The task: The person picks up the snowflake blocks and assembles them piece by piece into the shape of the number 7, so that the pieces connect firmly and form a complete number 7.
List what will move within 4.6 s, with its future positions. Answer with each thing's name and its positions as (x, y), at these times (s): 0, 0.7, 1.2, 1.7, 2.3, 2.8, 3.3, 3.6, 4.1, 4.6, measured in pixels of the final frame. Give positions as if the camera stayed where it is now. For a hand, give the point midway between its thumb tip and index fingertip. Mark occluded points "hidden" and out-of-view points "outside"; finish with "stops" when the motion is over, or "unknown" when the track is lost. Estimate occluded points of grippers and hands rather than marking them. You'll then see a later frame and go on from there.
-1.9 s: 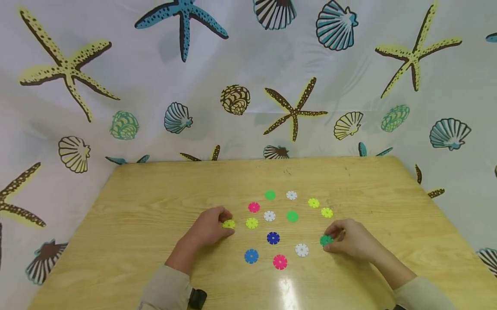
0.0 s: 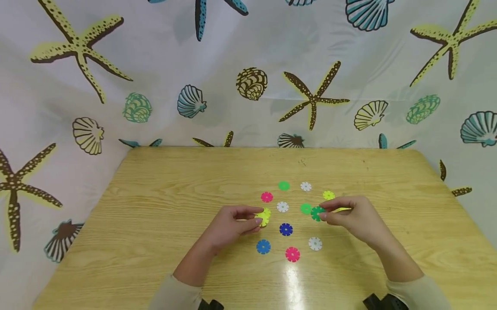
yellow snowflake block: (262, 219) (269, 219) (271, 221) (273, 221) (273, 220) (272, 213) (256, 211) (248, 207) stops
dark green snowflake block: (318, 214) (294, 217) (287, 220) (284, 220) (282, 220) (278, 211) (267, 213) (260, 208) stops
left hand: (247, 211) (254, 211) (255, 210) (257, 211) (256, 211) (258, 204) (252, 205) (246, 202) (243, 199) (245, 198)
right hand: (300, 207) (279, 210) (272, 212) (268, 214) (267, 216) (263, 209) (269, 211) (270, 218) stops

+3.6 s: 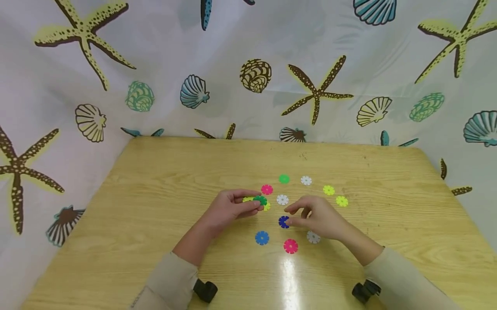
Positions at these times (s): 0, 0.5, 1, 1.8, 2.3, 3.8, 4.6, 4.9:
dark green snowflake block: (260, 201) (257, 198) (260, 198) (262, 198) (265, 199) (271, 204) (257, 198) (251, 195)
dark blue snowflake block: (284, 222) (284, 222) (285, 219) (283, 205) (281, 205) (280, 206) (268, 201) (262, 198)
left hand: (246, 195) (243, 191) (246, 191) (247, 191) (250, 191) (258, 197) (253, 195) (247, 192)
right hand: (270, 212) (267, 214) (269, 211) (268, 200) (267, 197) (267, 198) (260, 193) (257, 189)

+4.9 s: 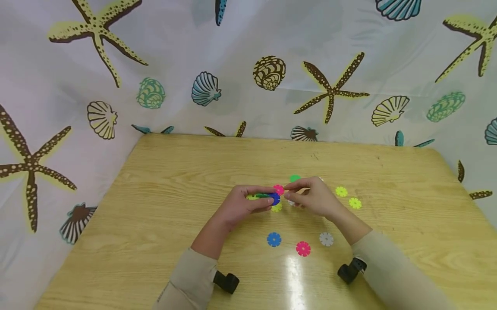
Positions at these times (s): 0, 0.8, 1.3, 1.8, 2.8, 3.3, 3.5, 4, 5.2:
pink snowflake block: (278, 189) (277, 189) (279, 188) (279, 189) (284, 192) (285, 195) (286, 195) (283, 200) (281, 198)

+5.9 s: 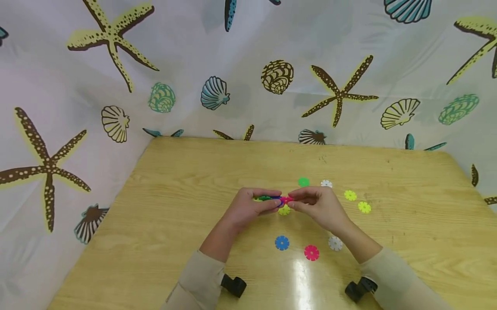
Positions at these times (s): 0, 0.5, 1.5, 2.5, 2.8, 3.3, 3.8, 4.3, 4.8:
light blue snowflake block: (282, 243) (282, 243) (282, 241) (284, 229) (288, 219) (294, 210) (297, 206) stops
right hand: (272, 196) (274, 204) (267, 231) (270, 220) (273, 210) (278, 203) (280, 199) stops

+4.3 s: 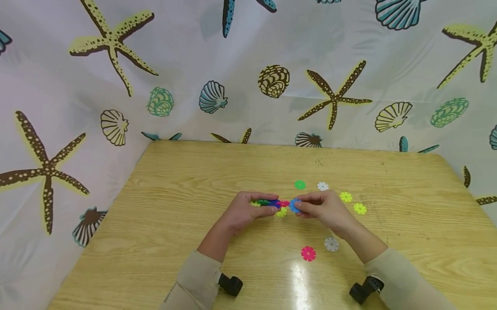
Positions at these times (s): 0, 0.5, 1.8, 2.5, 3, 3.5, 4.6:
yellow snowflake block: (256, 204) (256, 204) (259, 203) (258, 220) (259, 227) (257, 222) (256, 221)
dark green snowflake block: (263, 202) (264, 203) (268, 202) (265, 213) (264, 219) (261, 214) (258, 213)
dark blue snowflake block: (275, 205) (276, 205) (277, 204) (274, 209) (269, 208) (266, 207) (263, 206)
pink snowflake block: (284, 204) (285, 205) (287, 203) (280, 201) (274, 202) (268, 196) (263, 196)
light blue snowflake block: (296, 206) (297, 206) (295, 203) (287, 197) (278, 196) (272, 189) (266, 188)
left hand: (262, 198) (263, 200) (262, 193) (263, 191) (263, 191) (258, 185) (252, 183)
right hand: (278, 198) (279, 198) (277, 193) (270, 188) (268, 187) (273, 192) (266, 205)

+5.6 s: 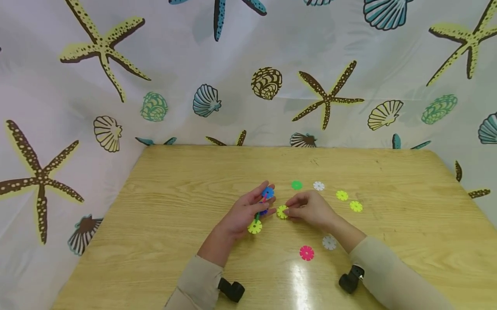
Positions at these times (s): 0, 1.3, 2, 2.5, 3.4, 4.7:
yellow snowflake block: (255, 226) (257, 230) (262, 231) (263, 235) stops
dark green snowflake block: (258, 216) (260, 220) (264, 222) stops
dark blue snowflake block: (262, 210) (264, 214) (268, 215) (269, 218) (267, 216) (265, 217)
light blue snowflake block: (268, 193) (270, 197) (271, 199) (275, 202) (267, 202) (267, 203)
yellow snowflake block: (282, 212) (280, 200) (277, 198) (278, 199) (274, 198) (274, 200)
left hand: (254, 188) (256, 191) (258, 193) (262, 197) stops
right hand: (269, 204) (265, 195) (263, 193) (264, 196) (267, 191) (276, 198)

